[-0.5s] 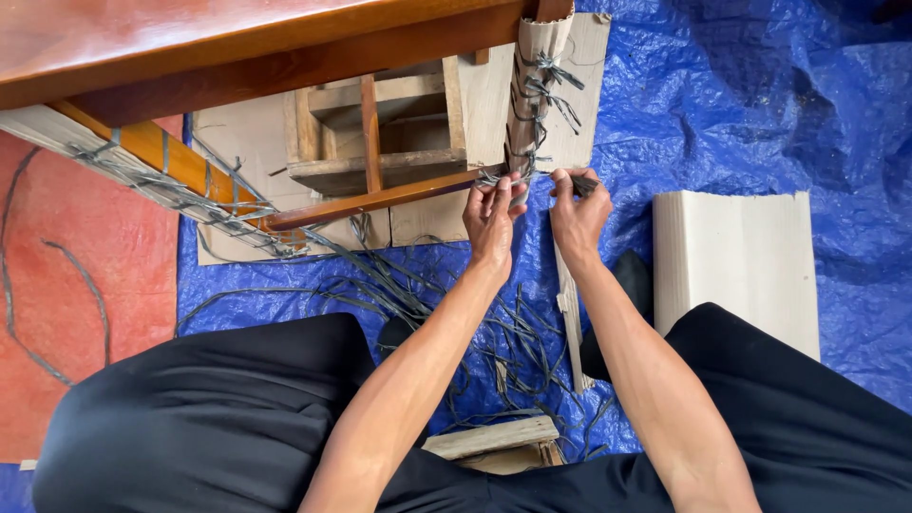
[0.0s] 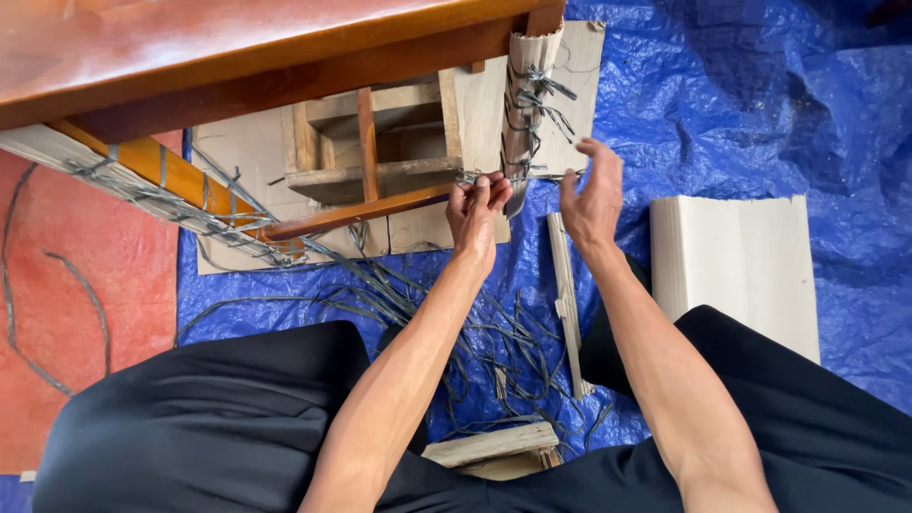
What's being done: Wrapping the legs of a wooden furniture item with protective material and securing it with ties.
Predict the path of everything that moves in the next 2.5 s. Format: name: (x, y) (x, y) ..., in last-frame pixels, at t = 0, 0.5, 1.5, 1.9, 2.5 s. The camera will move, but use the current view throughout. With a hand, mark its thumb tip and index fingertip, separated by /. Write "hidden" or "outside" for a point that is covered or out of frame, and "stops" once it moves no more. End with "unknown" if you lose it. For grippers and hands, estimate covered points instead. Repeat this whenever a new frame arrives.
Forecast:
left hand: (484, 178)/(488, 180) (505, 181)/(497, 187) (510, 179)/(511, 183) (505, 179)/(503, 181) (512, 183)/(507, 174)
right hand: (567, 169)/(577, 152) (533, 174)/(535, 185) (520, 188)/(517, 201) (520, 183)/(515, 178) (522, 172)/(517, 189)

